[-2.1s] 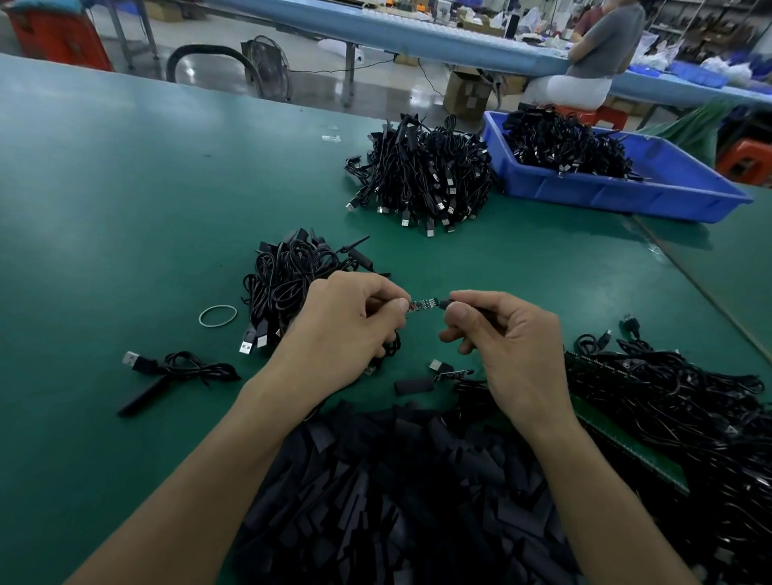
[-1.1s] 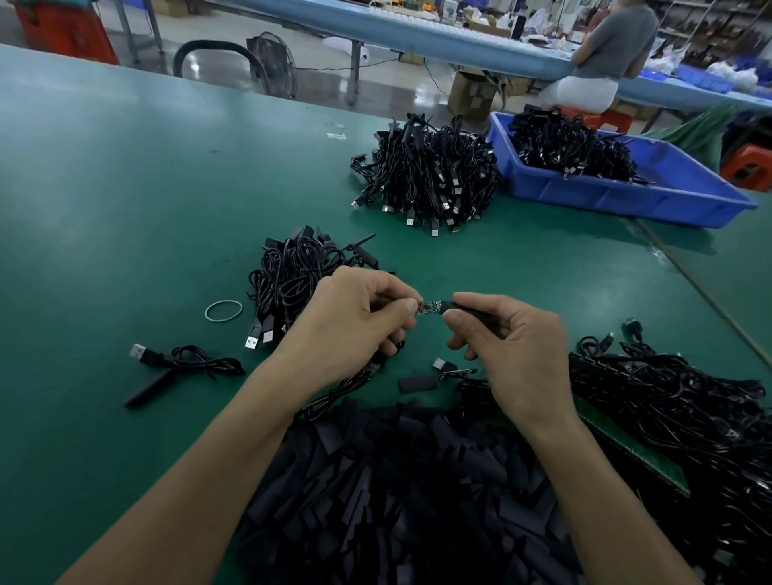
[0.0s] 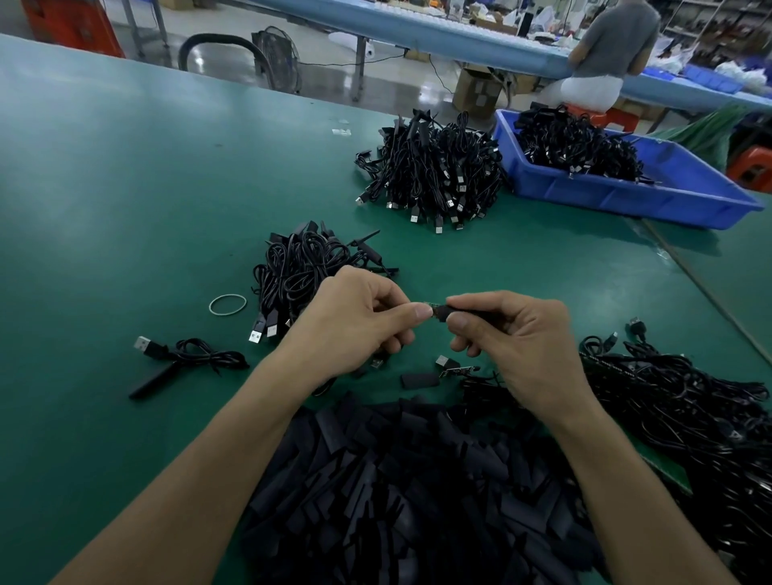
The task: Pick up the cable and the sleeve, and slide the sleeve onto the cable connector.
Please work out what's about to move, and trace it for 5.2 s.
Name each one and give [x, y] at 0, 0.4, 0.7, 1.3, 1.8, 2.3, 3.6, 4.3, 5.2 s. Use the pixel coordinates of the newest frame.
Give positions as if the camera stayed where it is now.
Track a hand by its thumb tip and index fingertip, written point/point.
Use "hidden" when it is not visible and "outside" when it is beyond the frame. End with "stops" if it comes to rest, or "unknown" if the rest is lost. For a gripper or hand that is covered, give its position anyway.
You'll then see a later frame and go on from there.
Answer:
black USB cable with small circuit board: [326, 386] [329, 389] [328, 391] [403, 311] [437, 312] [356, 298] hidden hidden hidden
black USB cable with small circuit board: [479, 386] [479, 386] [479, 386] [479, 386] [479, 386] [479, 386] [405, 280] [393, 299] [329, 391]
flat black sleeve: [468, 315] [468, 316] [468, 319] [456, 286] [474, 266] hidden hidden hidden hidden
flat black sleeve: [420, 380] [420, 380] [420, 380] [420, 380] [420, 380] [420, 380] [418, 380] [418, 368] [483, 306]
left hand: [428, 306]/[413, 327] [424, 316]/[422, 333] [423, 318]/[424, 336] [426, 307]/[434, 328] [456, 324]/[446, 313] [381, 235]/[361, 225] [403, 267]/[415, 268] [408, 302]/[417, 296] [416, 296]/[420, 294]
right hand: [451, 317]/[446, 299] [453, 317]/[450, 303] [444, 322]/[442, 293] [451, 290]/[473, 252] [468, 269]/[484, 235] [447, 338]/[442, 302] [420, 378]/[416, 355] [417, 371]/[424, 363] [456, 297]/[458, 283]

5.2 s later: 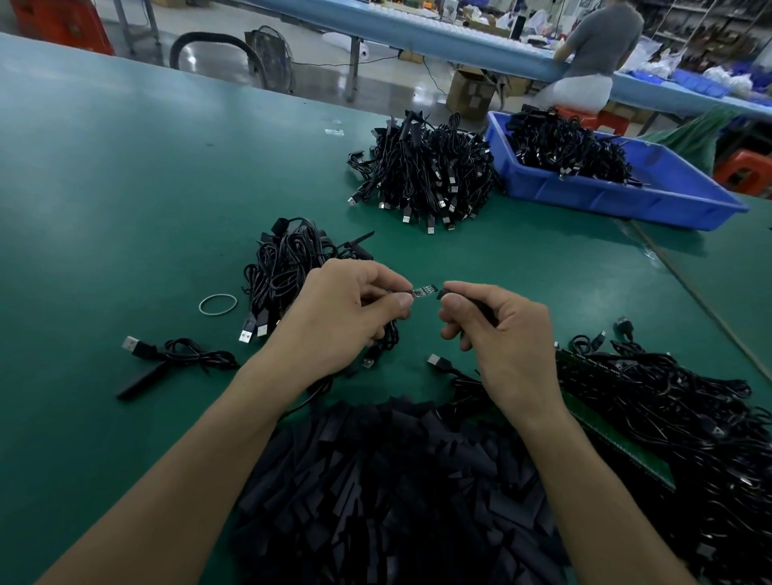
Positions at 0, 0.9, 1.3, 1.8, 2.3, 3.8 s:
black USB cable with small circuit board: [317, 390] [318, 384] [384, 342] [385, 308] [388, 307] [393, 309]
flat black sleeve: [470, 305] [454, 312] [461, 313] [464, 314] [465, 316] [446, 282]
left hand: [406, 296]/[410, 293] [411, 308]/[418, 302] [424, 301]/[405, 321] [417, 302]/[414, 323] [420, 302]/[417, 321] [422, 305]/[430, 320]
right hand: [445, 296]/[446, 283] [431, 318]/[423, 293] [436, 316]/[430, 294] [436, 318]/[434, 293] [442, 316]/[436, 295] [439, 290]/[463, 252]

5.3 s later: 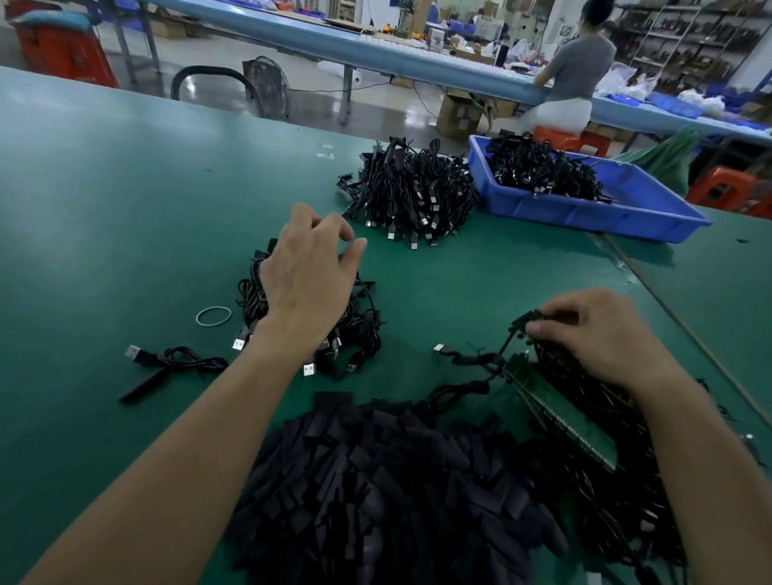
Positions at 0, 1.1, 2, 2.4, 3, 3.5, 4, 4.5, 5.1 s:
black USB cable with small circuit board: hidden [379, 367] [351, 220] [322, 291] [360, 268] [357, 287] [321, 367] stops
flat black sleeve: hidden hidden hidden hidden hidden [394, 353] [430, 307] [432, 306] [423, 309]
green circuit board strip with attached cables: [564, 356] [452, 324] [521, 214] [411, 321] [410, 343] stops
left hand: [363, 235]/[347, 235] [427, 301]/[415, 299] [352, 195]/[356, 201] [339, 246]/[368, 236] [370, 272]/[379, 267] [377, 288]/[376, 286] [381, 292]/[383, 295] [388, 294]/[390, 301] [384, 303]/[388, 307]
right hand: [525, 329]/[529, 332] [427, 305]/[427, 302] [525, 204]/[530, 201] [404, 338]/[407, 322] [393, 416]/[402, 403] [385, 361]/[390, 354] [414, 305]/[413, 290] [415, 301]/[415, 288] [406, 311]/[405, 290]

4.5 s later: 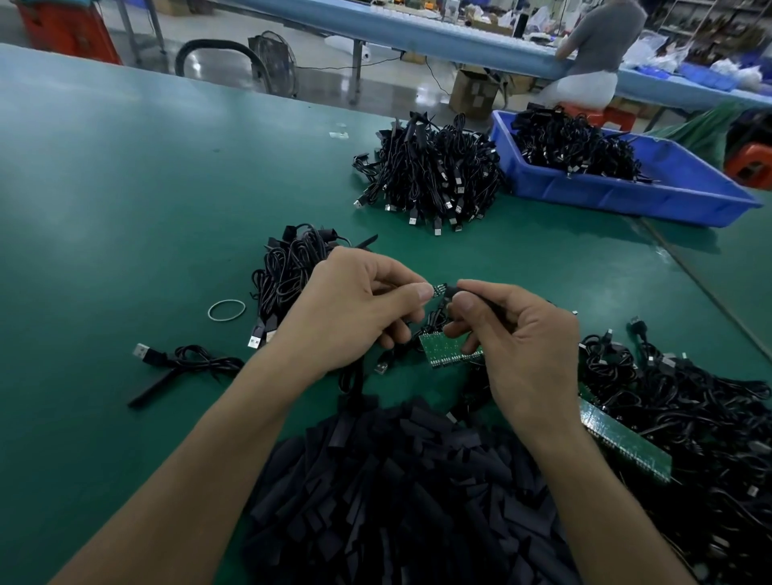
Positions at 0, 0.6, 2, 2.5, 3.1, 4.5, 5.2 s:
black USB cable with small circuit board: [351, 376] [347, 373] [394, 305] [399, 306] [401, 302] [337, 250] hidden
flat black sleeve: [476, 303] [466, 307] [482, 307] [483, 310] [467, 277] hidden hidden
green circuit board strip with attached cables: [451, 349] [451, 349] [451, 349] [451, 349] [451, 349] [461, 325] [488, 315]
left hand: [423, 288]/[425, 297] [419, 299]/[423, 304] [436, 300]/[430, 331] [437, 303]/[427, 332] [432, 296]/[433, 330] [349, 252]/[339, 228] [463, 321]/[450, 319]
right hand: [456, 297]/[456, 282] [447, 309]/[445, 285] [462, 308]/[458, 291] [460, 310]/[451, 288] [463, 282]/[489, 247] [452, 325]/[437, 315] [452, 319]/[453, 321]

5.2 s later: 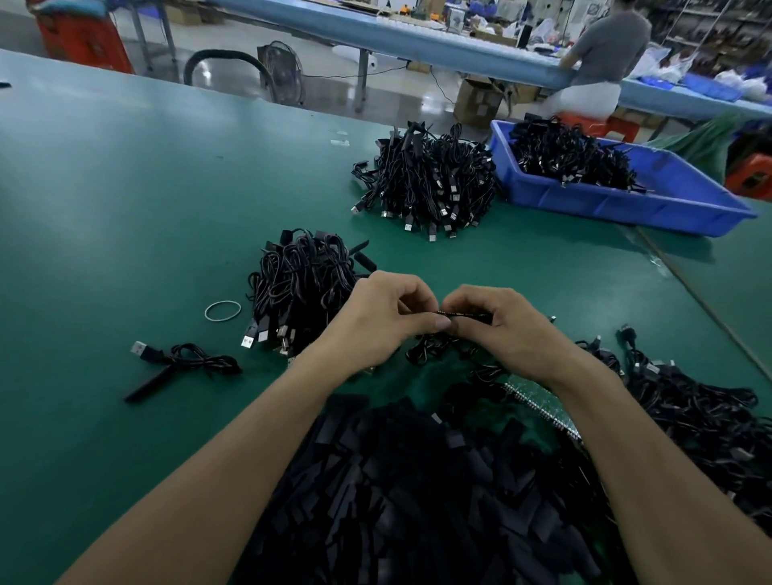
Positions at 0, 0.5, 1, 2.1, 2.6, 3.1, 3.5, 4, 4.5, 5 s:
black USB cable with small circuit board: [425, 347] [437, 354] [345, 259] [380, 337] [380, 343] [378, 345] [345, 365] [375, 349] stops
green circuit board strip with attached cables: [464, 317] [475, 296] [414, 321] stops
left hand: [448, 323]/[434, 322] [444, 275]/[437, 285] [360, 197]/[391, 223] [382, 289]/[398, 287] [389, 291]/[405, 289] [394, 291]/[412, 298] [393, 301]/[414, 305] [414, 308]/[403, 315] [409, 304]/[393, 331] [411, 312]/[393, 342]
right hand: [437, 321]/[437, 323] [463, 285]/[464, 282] [382, 354]/[401, 363] [447, 304]/[440, 290] [436, 302]/[439, 289] [429, 305]/[436, 283] [431, 315]/[427, 291] [434, 313]/[429, 295] [434, 318]/[433, 295] [428, 319]/[425, 295]

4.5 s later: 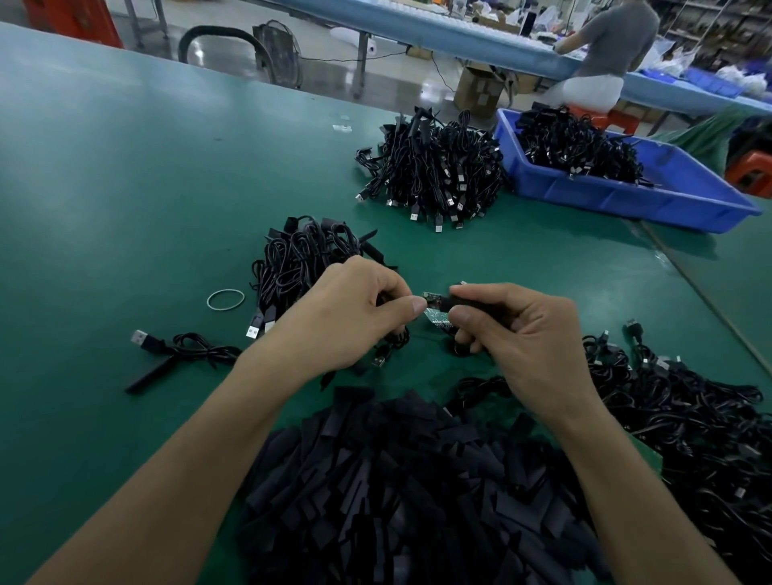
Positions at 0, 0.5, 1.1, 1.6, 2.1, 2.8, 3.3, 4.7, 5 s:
black USB cable with small circuit board: [388, 340] [390, 340] [420, 312] [385, 384] [398, 366] [349, 214] hidden hidden hidden
black USB cable with small circuit board: hidden hidden hidden hidden hidden hidden hidden [359, 194] [347, 352]
flat black sleeve: [470, 306] [464, 310] [467, 312] [465, 283] [468, 257] hidden hidden hidden hidden
green circuit board strip with attached cables: [440, 317] [440, 317] [440, 317] [440, 317] [440, 317] [440, 317] [495, 308] [509, 283] hidden
left hand: [424, 297]/[406, 324] [426, 305]/[408, 335] [422, 311]/[426, 340] [437, 300]/[443, 332] [441, 284]/[453, 309] [384, 217]/[352, 170] [415, 233]/[402, 208] [367, 158]/[400, 165] [384, 266]/[411, 232]
right hand: [452, 311]/[451, 288] [446, 312]/[443, 288] [446, 313]/[441, 294] [461, 285]/[492, 246] [455, 270]/[482, 222] [435, 337]/[428, 282] [452, 310]/[457, 309] [476, 292]/[474, 278] [412, 385]/[409, 357]

